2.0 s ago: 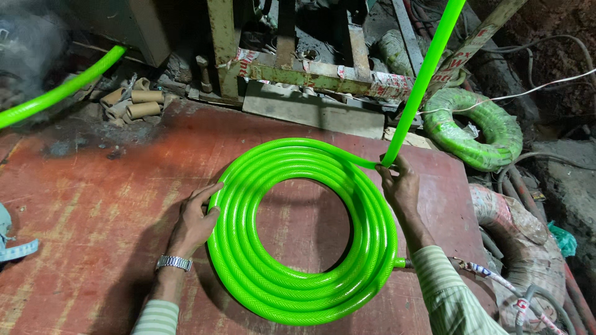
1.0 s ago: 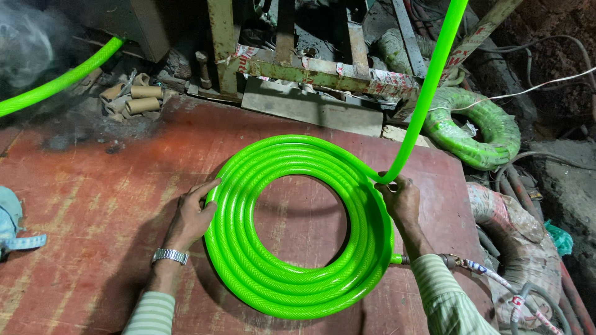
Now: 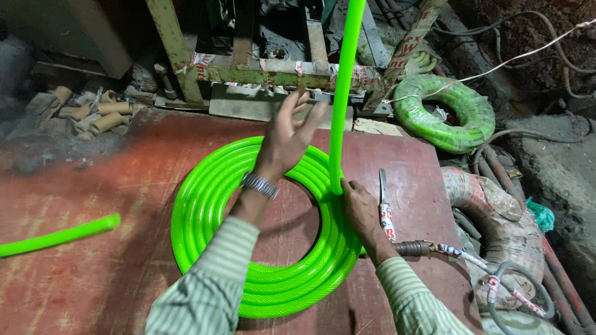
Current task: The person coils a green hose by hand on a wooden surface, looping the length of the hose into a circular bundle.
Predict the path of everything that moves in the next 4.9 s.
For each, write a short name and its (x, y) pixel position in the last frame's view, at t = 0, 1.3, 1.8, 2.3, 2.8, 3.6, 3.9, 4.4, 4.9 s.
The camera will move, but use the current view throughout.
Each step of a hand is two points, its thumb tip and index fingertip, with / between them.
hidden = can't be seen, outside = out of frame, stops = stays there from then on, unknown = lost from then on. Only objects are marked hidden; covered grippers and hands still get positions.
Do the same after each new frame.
bright green hose coil: (312, 167) (285, 155) (281, 156) (272, 158) (271, 159) stops
left hand: (327, 109)/(305, 93) (286, 155)/(296, 151) (284, 177)/(284, 160) (270, 199)/(270, 188) (269, 214)/(271, 201) (261, 231)/(260, 227) (266, 237)/(267, 230) (269, 252)/(274, 240) (240, 217)/(228, 181)
right hand: (346, 195)/(342, 180) (338, 189)/(352, 191) (344, 192)/(356, 190) (346, 193)/(359, 182) (350, 196)/(359, 185) (344, 203)/(356, 188) (346, 208)/(356, 189) (259, 243)/(261, 219) (254, 265)/(254, 246)

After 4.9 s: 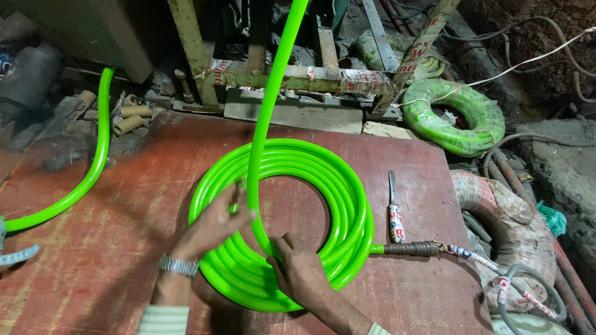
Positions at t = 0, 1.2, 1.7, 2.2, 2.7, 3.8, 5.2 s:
left hand: (256, 212)/(244, 178) (219, 210)/(218, 195) (227, 216)/(228, 211) (225, 225)/(223, 222) (220, 228)/(225, 222) (207, 203)/(205, 187) (210, 209)/(214, 188)
right hand: (269, 258)/(269, 241) (309, 286)/(307, 279) (315, 287)/(311, 285) (285, 301)/(286, 285) (260, 299)/(261, 287) (233, 292)/(228, 267) (303, 16)/outside

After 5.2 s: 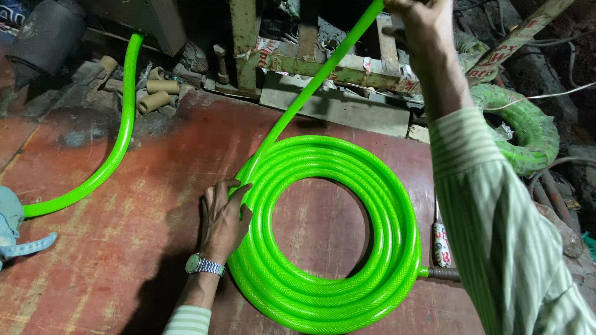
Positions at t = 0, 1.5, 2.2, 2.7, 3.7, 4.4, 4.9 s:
bright green hose coil: (320, 158) (323, 159) (320, 157) (321, 157) (323, 159) (368, 177) (349, 167)
left hand: (242, 210)/(249, 186) (241, 212)/(253, 189) (242, 212)/(250, 190) (241, 211)/(251, 189) (224, 199)/(232, 181) (490, 87)/(441, 46) (400, 108)/(396, 97)
right hand: outside (424, 126)/(433, 120) (427, 150)/(432, 149) (417, 164)/(422, 163) (396, 186)/(407, 178) (384, 203)/(382, 193) (393, 206)/(393, 185)

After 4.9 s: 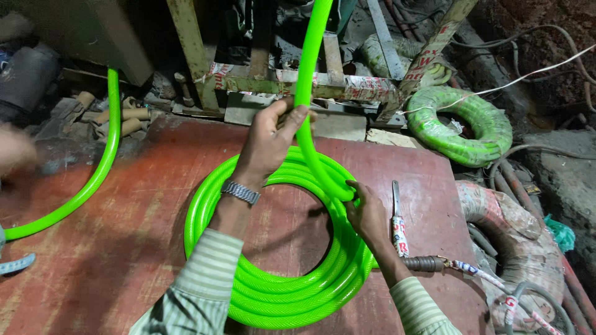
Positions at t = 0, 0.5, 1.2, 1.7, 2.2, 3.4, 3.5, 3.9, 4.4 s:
bright green hose coil: (293, 167) (295, 166) (294, 156) (284, 163) (283, 162) (282, 162) stops
left hand: (309, 108)/(312, 100) (298, 135)/(303, 147) (296, 174)/(303, 162) (321, 206)/(327, 193) (291, 211)/(296, 210) (281, 238)/(287, 239) (280, 238)/(286, 240) (280, 244)/(284, 243) (279, 249)/(289, 248)
right hand: (348, 202)/(347, 183) (346, 183)/(349, 191) (339, 196)/(349, 193) (345, 203)/(358, 189) (345, 202)/(357, 195) (349, 203)/(352, 191) (349, 206)/(351, 192) (349, 204)/(353, 191) (264, 243)/(267, 221)

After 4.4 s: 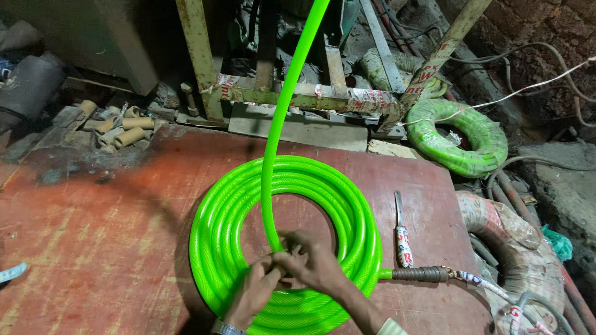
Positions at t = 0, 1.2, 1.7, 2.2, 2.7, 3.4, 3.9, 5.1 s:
left hand: (287, 262)/(296, 261) (218, 220)/(220, 202) (212, 216)/(213, 204) (233, 228)/(228, 209) (229, 239)/(223, 219) (224, 226)/(216, 201) (225, 229)/(219, 203) (228, 227)/(231, 204)
right hand: (275, 256)/(276, 233) (311, 304)/(295, 282) (298, 295)/(281, 276) (318, 318)/(303, 300) (309, 311)/(304, 305) (262, 313)/(257, 294) (257, 313)/(255, 298) (308, 37)/(323, 24)

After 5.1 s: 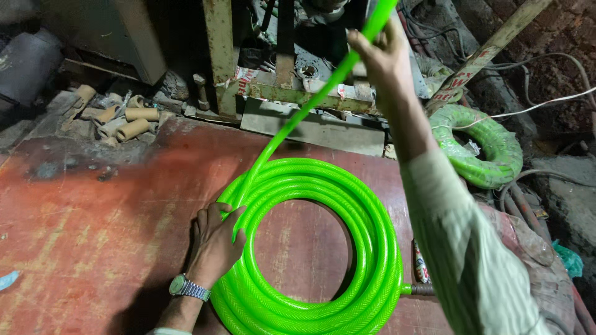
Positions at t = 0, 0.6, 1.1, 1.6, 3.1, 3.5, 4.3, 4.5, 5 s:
left hand: (240, 234)/(244, 209) (234, 234)/(247, 210) (238, 234)/(247, 210) (236, 234)/(247, 212) (235, 237)/(244, 215) (210, 217)/(221, 192) (244, 251)/(242, 227) (237, 256)/(236, 228) (231, 256)/(234, 225)
right hand: (350, 34)/(365, 20) (461, 137)/(467, 135) (432, 159)/(435, 150) (412, 175)/(420, 174) (373, 221)/(378, 211) (373, 226)/(378, 215) (373, 244)/(374, 227) (370, 247)/(372, 230) (373, 253)/(371, 232)

